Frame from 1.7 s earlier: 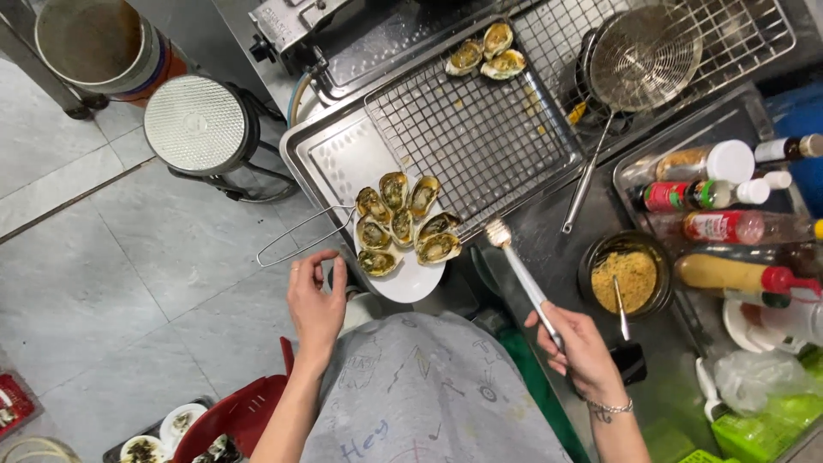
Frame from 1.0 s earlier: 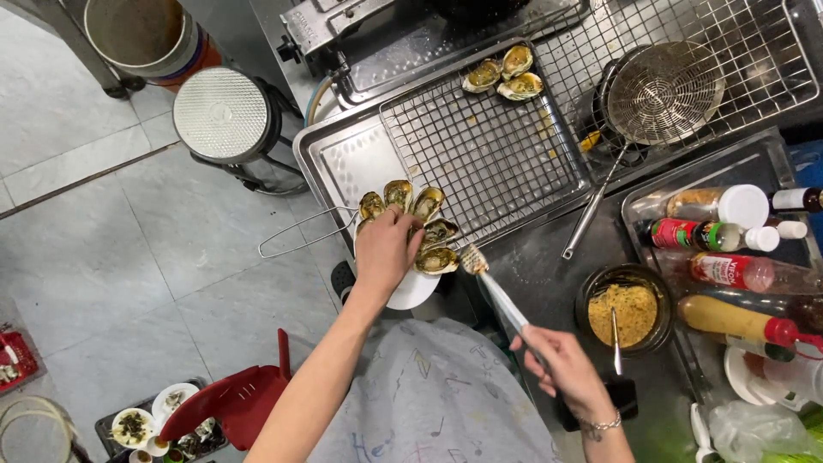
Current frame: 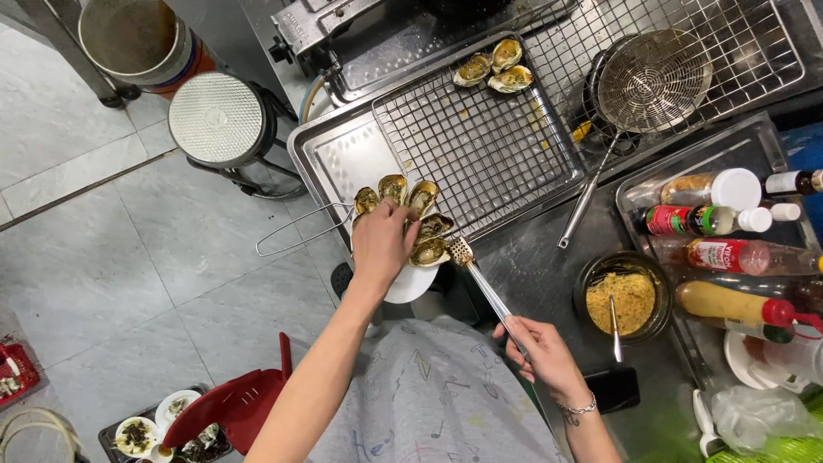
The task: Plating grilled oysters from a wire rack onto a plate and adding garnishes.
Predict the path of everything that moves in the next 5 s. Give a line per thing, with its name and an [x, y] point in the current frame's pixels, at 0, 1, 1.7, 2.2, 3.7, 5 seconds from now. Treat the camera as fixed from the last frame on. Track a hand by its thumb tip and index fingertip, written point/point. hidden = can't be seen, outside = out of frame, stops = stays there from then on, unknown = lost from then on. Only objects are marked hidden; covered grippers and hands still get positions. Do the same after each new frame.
metal tongs: [491, 296] [517, 107] [507, 110] [494, 250] [393, 347] [491, 265]
grilled oyster: [472, 69] [472, 69] [468, 67] [470, 171] [414, 272] [415, 254]
left hand: [419, 223]/[411, 218] [323, 287]/[322, 283] [281, 297]/[283, 296] [277, 235]/[280, 236] [387, 272]/[397, 252] [395, 212]/[388, 218]
right hand: [506, 322]/[492, 341] [525, 124]/[513, 150] [517, 127]/[503, 153] [493, 277]/[469, 297] [379, 371]/[352, 374] [523, 282]/[530, 307]

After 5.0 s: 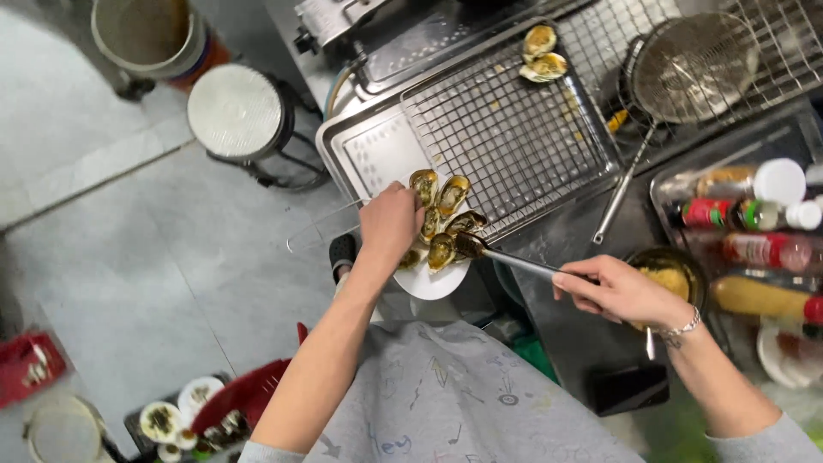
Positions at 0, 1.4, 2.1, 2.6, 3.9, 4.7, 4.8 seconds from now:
metal tongs: [521, 262] [509, 251] [528, 243] [602, 110] [577, 287] [466, 380] [466, 378]
grilled oyster: [544, 67] [544, 67] [544, 67] [544, 67] [570, 201] [469, 301] [469, 299]
left hand: [419, 207]/[412, 214] [425, 237]/[417, 239] [425, 229]/[418, 227] [377, 258]/[380, 258] [313, 214]/[314, 216] [423, 248]/[412, 248] [424, 248]/[414, 248]
right hand: [555, 281]/[562, 307] [542, 262]/[549, 287] [560, 265]/[548, 281] [607, 131]/[583, 152] [573, 313]/[542, 319] [450, 415]/[423, 415] [450, 413]/[423, 413]

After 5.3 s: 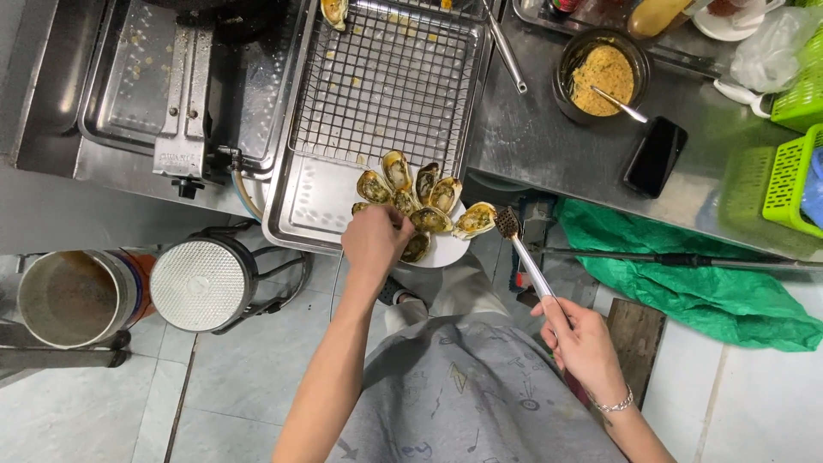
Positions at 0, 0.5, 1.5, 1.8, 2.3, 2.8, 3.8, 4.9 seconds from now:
metal tongs: [530, 266] [528, 263] [520, 258] [514, 269] [511, 283] [548, 190] outside [380, 53]
grilled oyster: [476, 220] [474, 220] [464, 217] [461, 224] stops
grilled oyster: [334, 12] [334, 12] [334, 12] [334, 12] [334, 12] [334, 12] [339, 0] [315, 113]
left hand: [406, 221]/[402, 228] [407, 221]/[405, 228] [404, 218]/[402, 221] [409, 217]/[404, 223] [409, 213]/[405, 220] [370, 214]/[369, 224] [421, 301]/[432, 299] [440, 311]/[443, 302]
right hand: [546, 299]/[532, 322] [541, 297]/[528, 319] [534, 287]/[521, 305] [526, 299]/[511, 320] [523, 312]/[505, 330] [564, 227]/[540, 235] outside/[417, 22] [411, 30]/[415, 49]

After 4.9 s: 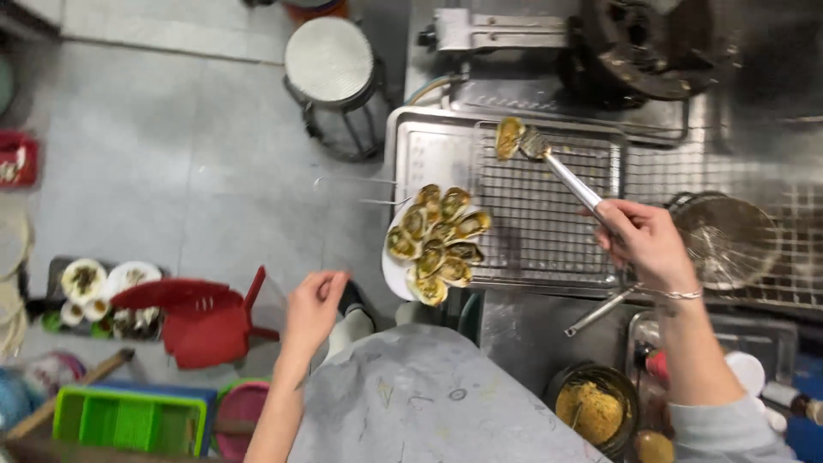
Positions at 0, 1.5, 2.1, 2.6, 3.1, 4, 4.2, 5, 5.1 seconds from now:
metal tongs: [575, 184] [406, 229] outside outside outside hidden hidden hidden hidden
grilled oyster: [509, 136] [395, 278] stops
clear jar of fried shallots: [700, 355] [700, 355] [700, 355] [700, 355] [700, 355] hidden hidden [401, 345] [414, 318]
white jar lid: [743, 374] [743, 374] [743, 374] [743, 374] [743, 374] hidden hidden [369, 332] [381, 311]
left hand: [341, 276]/[350, 280] [367, 295]/[379, 291] unknown
right hand: [601, 207]/[584, 215] [425, 210]/[422, 207] outside outside outside unknown

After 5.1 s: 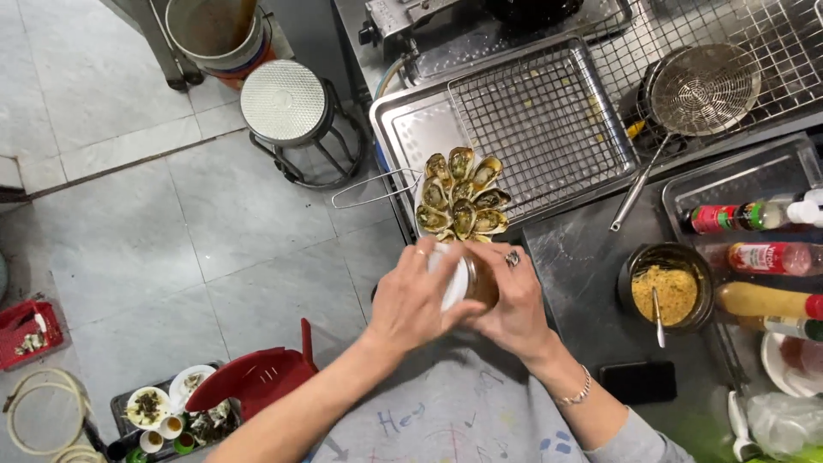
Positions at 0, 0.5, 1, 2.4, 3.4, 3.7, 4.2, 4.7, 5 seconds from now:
clear jar of fried shallots: [473, 278] [486, 267] [499, 252] [420, 255] [374, 272] stops
white jar lid: [446, 277] [456, 270] [407, 274] [374, 262] hidden hidden hidden hidden hidden
metal garnish spoon: hidden hidden hidden [468, 237] [491, 242] [491, 241] [472, 208] [468, 185] [469, 177]
left hand: [486, 314]/[459, 246] [496, 297]/[463, 228] [417, 239]/[430, 247] [380, 256]/[377, 231] [333, 283]/[335, 264] [333, 281]/[336, 262] [329, 284]/[333, 263] [327, 291]/[330, 270] [332, 285]/[335, 265]
right hand: [451, 305]/[465, 253] [469, 287]/[489, 233] [476, 285]/[509, 211] [497, 215]/[482, 220] [525, 227]/[510, 230] [526, 226]/[510, 228] [504, 192]/[490, 197] [498, 168]/[485, 174] [498, 171]/[485, 173]

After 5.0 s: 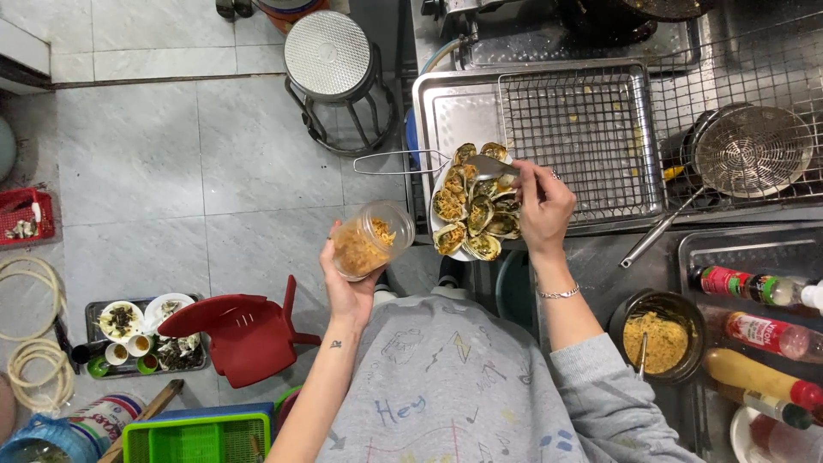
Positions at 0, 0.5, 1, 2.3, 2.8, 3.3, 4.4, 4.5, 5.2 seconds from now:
clear jar of fried shallots: [370, 239] [430, 210] [440, 212] [370, 230] [369, 231] [428, 227] [394, 223] stops
white jar lid: hidden hidden [389, 203] hidden hidden [378, 218] hidden hidden hidden
metal garnish spoon: [494, 167] [485, 202] [498, 207] [520, 234] [535, 216] [483, 217] [540, 217] [540, 216] [526, 188]
left hand: [328, 239]/[336, 221] [388, 194]/[392, 184] [402, 193]/[402, 178] [328, 226]/[338, 213] [330, 225]/[341, 212] [388, 208]/[388, 194] [355, 211]/[359, 197] stops
right hand: [524, 168]/[511, 167] [496, 218]/[486, 210] [534, 199]/[516, 198] [555, 235]/[540, 234] [572, 220]/[556, 218] [492, 234]/[483, 227] [579, 217]/[563, 215] [578, 217]/[562, 216] [560, 185]/[545, 186]

